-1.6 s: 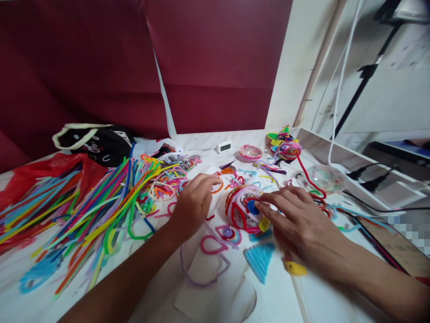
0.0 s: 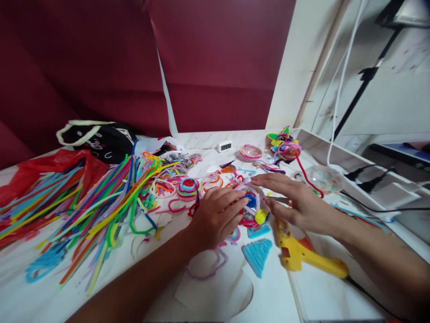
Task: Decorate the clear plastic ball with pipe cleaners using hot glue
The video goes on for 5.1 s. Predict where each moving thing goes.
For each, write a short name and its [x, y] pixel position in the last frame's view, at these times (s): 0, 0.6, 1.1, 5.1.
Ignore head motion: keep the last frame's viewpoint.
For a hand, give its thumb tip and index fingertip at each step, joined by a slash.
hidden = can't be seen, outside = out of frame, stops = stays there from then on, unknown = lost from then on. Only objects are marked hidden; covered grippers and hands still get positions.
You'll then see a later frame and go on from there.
clear plastic ball decorated with a pipe cleaner face: [249, 205] [245, 205] [243, 205] [237, 197]
long yellow pipe cleaner: [126, 203] [126, 203] [126, 203] [166, 155]
left hand: [240, 216]/[250, 203] [241, 207]/[240, 185] [241, 200]/[237, 187] [165, 156]/[161, 152]
right hand: [270, 202]/[251, 184] [265, 209]/[245, 185] [263, 212]/[243, 185] unknown

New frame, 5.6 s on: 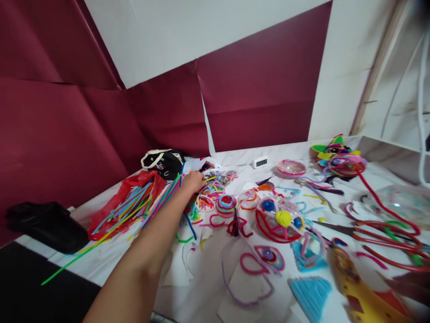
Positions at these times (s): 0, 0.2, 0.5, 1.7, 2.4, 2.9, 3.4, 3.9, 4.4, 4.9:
long yellow pipe cleaner: [208, 179] [192, 174] [195, 154] [245, 175] [246, 180] [247, 180] [252, 183] [246, 185] [243, 188] [241, 188]
left hand: [207, 174]/[205, 171] [208, 175]/[205, 171] [195, 159]/[196, 158] [243, 177]/[245, 176] [243, 180]/[246, 179] [242, 181]/[245, 181] [248, 182]/[251, 184] [247, 187]/[251, 180] [241, 200]/[242, 192] [233, 197]/[236, 196]

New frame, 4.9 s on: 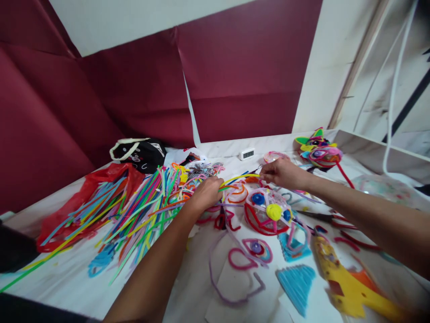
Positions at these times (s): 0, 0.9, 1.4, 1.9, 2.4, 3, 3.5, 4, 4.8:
long yellow pipe cleaner: [228, 182] [227, 183] [217, 187] [217, 188] [215, 187] [214, 187] [213, 188] [211, 190] [206, 192]
left hand: [220, 192]/[223, 190] [226, 188]/[224, 188] [210, 176]/[208, 170] [200, 176]/[197, 172] [193, 169]/[189, 167] [190, 164]/[187, 162] [192, 168]/[192, 167] [195, 172]/[196, 169] [202, 194]/[202, 189]

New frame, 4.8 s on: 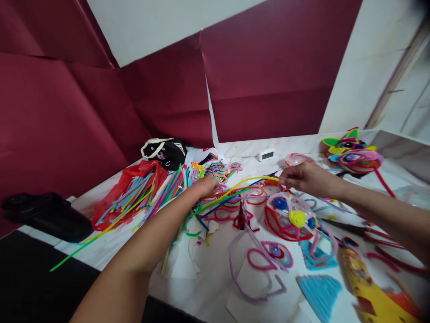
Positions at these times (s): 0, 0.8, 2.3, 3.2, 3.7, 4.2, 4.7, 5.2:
clear plastic ball decorated with a pipe cleaner face: [290, 216] [290, 216] [290, 216] [290, 216] [290, 216] [290, 216] [295, 218] [302, 221]
long yellow pipe cleaner: [227, 191] [227, 191] [218, 195] [222, 194] [205, 198] stops
short yellow pipe cleaner piece: hidden hidden hidden [227, 204] [272, 186] [270, 186] [279, 193] [292, 202]
left hand: [221, 192]/[220, 187] [219, 177]/[217, 173] [213, 232]/[213, 238] [224, 207]/[223, 210] [269, 190]/[271, 191] [266, 198]/[266, 189] [290, 229]/[279, 198] [297, 226]/[289, 201]
right hand: [281, 183]/[284, 188] [280, 184]/[283, 190] [284, 177]/[284, 181] [276, 173]/[274, 176] [276, 188]/[278, 192] [277, 190]/[275, 187] [286, 195]/[284, 194] [297, 201]/[296, 202]

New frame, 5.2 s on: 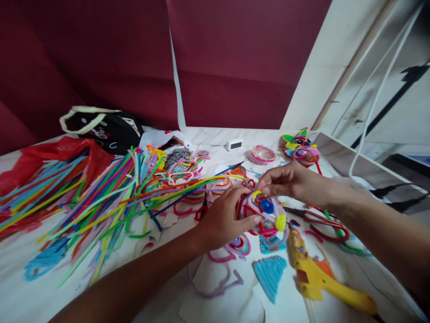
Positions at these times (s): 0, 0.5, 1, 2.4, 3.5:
short yellow pipe cleaner piece: [256, 195] [264, 191] [262, 199] stops
left hand: [258, 219]/[253, 193] [271, 230]/[257, 192] [271, 228]/[260, 193] [258, 203]/[260, 196] [254, 209]/[263, 199]
right hand: [261, 194]/[259, 194] [269, 191]/[268, 192] [265, 193]/[262, 199] [275, 194]/[265, 203] [280, 193]/[269, 201]

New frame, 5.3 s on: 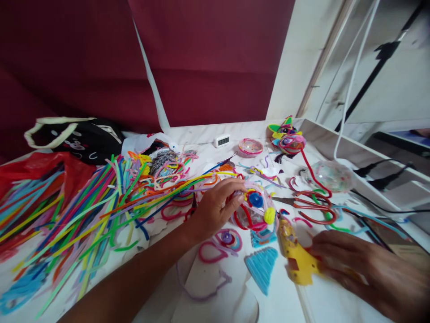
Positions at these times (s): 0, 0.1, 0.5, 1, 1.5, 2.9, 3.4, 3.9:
yellow hot glue gun: [300, 258] [300, 258] [300, 258] [300, 258] [300, 258] hidden [318, 260] [306, 252]

